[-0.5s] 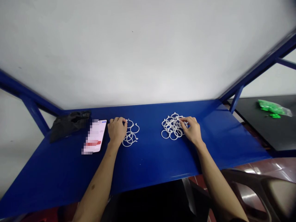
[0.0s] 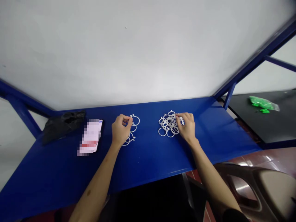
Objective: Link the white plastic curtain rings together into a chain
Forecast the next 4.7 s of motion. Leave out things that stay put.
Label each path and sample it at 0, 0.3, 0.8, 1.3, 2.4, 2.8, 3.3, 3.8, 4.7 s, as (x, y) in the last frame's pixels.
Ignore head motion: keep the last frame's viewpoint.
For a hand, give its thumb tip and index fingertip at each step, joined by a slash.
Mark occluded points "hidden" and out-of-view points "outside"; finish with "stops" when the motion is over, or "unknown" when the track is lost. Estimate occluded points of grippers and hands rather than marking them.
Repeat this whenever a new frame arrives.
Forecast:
white plastic curtain ring: (136, 120) (144, 125) (149, 126) (150, 130) (178, 124) hidden hidden hidden hidden
white plastic curtain ring: (132, 128) hidden hidden hidden (131, 126) (140, 124) (146, 128) (148, 128) (183, 124)
left hand: (129, 118)/(129, 120) (141, 122)/(139, 124) (146, 126)/(147, 124) (147, 128)/(149, 130) (129, 123)/(129, 123) (137, 120)/(135, 118) (145, 126)/(142, 126) (147, 127)/(147, 126) (128, 128)/(128, 128)
right hand: (178, 118)/(175, 116) (150, 128)/(148, 122) (151, 126)/(150, 123) (151, 132)/(146, 130) (174, 122)/(172, 119) (154, 124)/(152, 118) (149, 129)/(146, 127) (150, 129)/(146, 127) (185, 122)/(185, 119)

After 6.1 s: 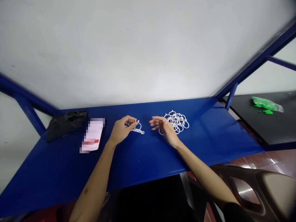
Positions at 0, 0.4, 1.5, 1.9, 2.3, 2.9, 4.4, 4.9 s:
white plastic curtain ring: (138, 129) (138, 130) (137, 131) (134, 126) (144, 124) (146, 127) (148, 129) (178, 113)
left hand: (138, 122)/(136, 121) (139, 124)/(138, 122) (136, 133)/(138, 134) (135, 124)/(137, 121) (144, 125)/(144, 122) (146, 124)/(145, 123) (147, 127)/(146, 126) (129, 128)/(132, 124)
right hand: (163, 122)/(154, 118) (164, 118)/(150, 112) (161, 117)/(156, 109) (174, 114)/(153, 114) (148, 129)/(148, 123) (149, 128)/(149, 128) (150, 130)/(148, 130) (178, 111)/(176, 111)

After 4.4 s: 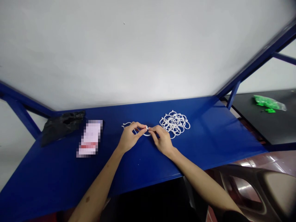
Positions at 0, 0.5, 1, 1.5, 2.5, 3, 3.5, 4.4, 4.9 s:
white plastic curtain ring: (147, 131) (178, 114) (187, 124) (188, 126) stops
white plastic curtain ring: hidden (133, 133) (133, 133) (133, 129) (143, 127) (146, 129) (147, 134) (149, 132) (150, 133)
left hand: (146, 128)/(146, 127) (128, 130)/(131, 125) (130, 129)/(131, 130) (130, 125)/(130, 127) (138, 124)/(137, 129) (143, 126)/(145, 126) (145, 130)/(145, 133) (146, 129)/(146, 129) (144, 128)/(145, 128)
right hand: (150, 132)/(148, 132) (179, 111)/(177, 112) (189, 115)/(188, 116) (188, 115)/(188, 115) (159, 124)/(157, 118) (150, 128)/(148, 127) (150, 133)/(146, 134) (151, 131)/(149, 131) (152, 131)/(150, 130)

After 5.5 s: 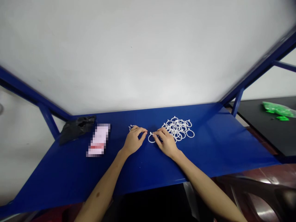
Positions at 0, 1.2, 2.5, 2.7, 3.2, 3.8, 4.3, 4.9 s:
white plastic curtain ring: (152, 138) (190, 126) hidden hidden hidden hidden hidden hidden
white plastic curtain ring: (133, 128) (138, 131) (150, 136) (149, 137) (152, 137) (191, 130) (189, 131) hidden
left hand: (146, 132)/(147, 132) (134, 128)/(135, 126) (149, 132)/(150, 131) (148, 132)/(149, 133) (149, 133)/(150, 130) (142, 131)/(139, 126) stops
right hand: (155, 135)/(152, 134) (193, 123)/(192, 124) (154, 135)/(152, 135) (153, 138)/(151, 138) (155, 136)/(151, 134) (193, 127)/(193, 126) (192, 127)/(191, 126) (165, 124)/(165, 118)

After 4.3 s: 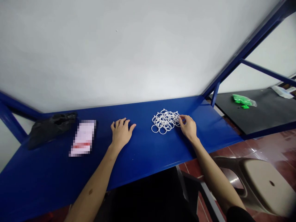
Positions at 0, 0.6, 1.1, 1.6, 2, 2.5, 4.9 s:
left hand: (134, 124)/(130, 121) (134, 124)/(130, 121) (134, 125)/(130, 121) (135, 125)/(126, 116) (135, 126)/(125, 115) (134, 126)/(125, 116) (133, 119)/(126, 109)
right hand: (179, 117)/(179, 117) (155, 117)/(155, 110) (155, 119)/(156, 112) (171, 109)/(172, 104) (180, 114)/(183, 108) (180, 115)/(183, 109) (186, 107)/(186, 100)

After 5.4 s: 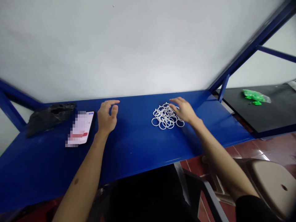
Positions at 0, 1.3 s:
left hand: (116, 105)/(120, 102) (150, 127)/(150, 126)
right hand: (171, 104)/(170, 100) (154, 124)/(152, 126)

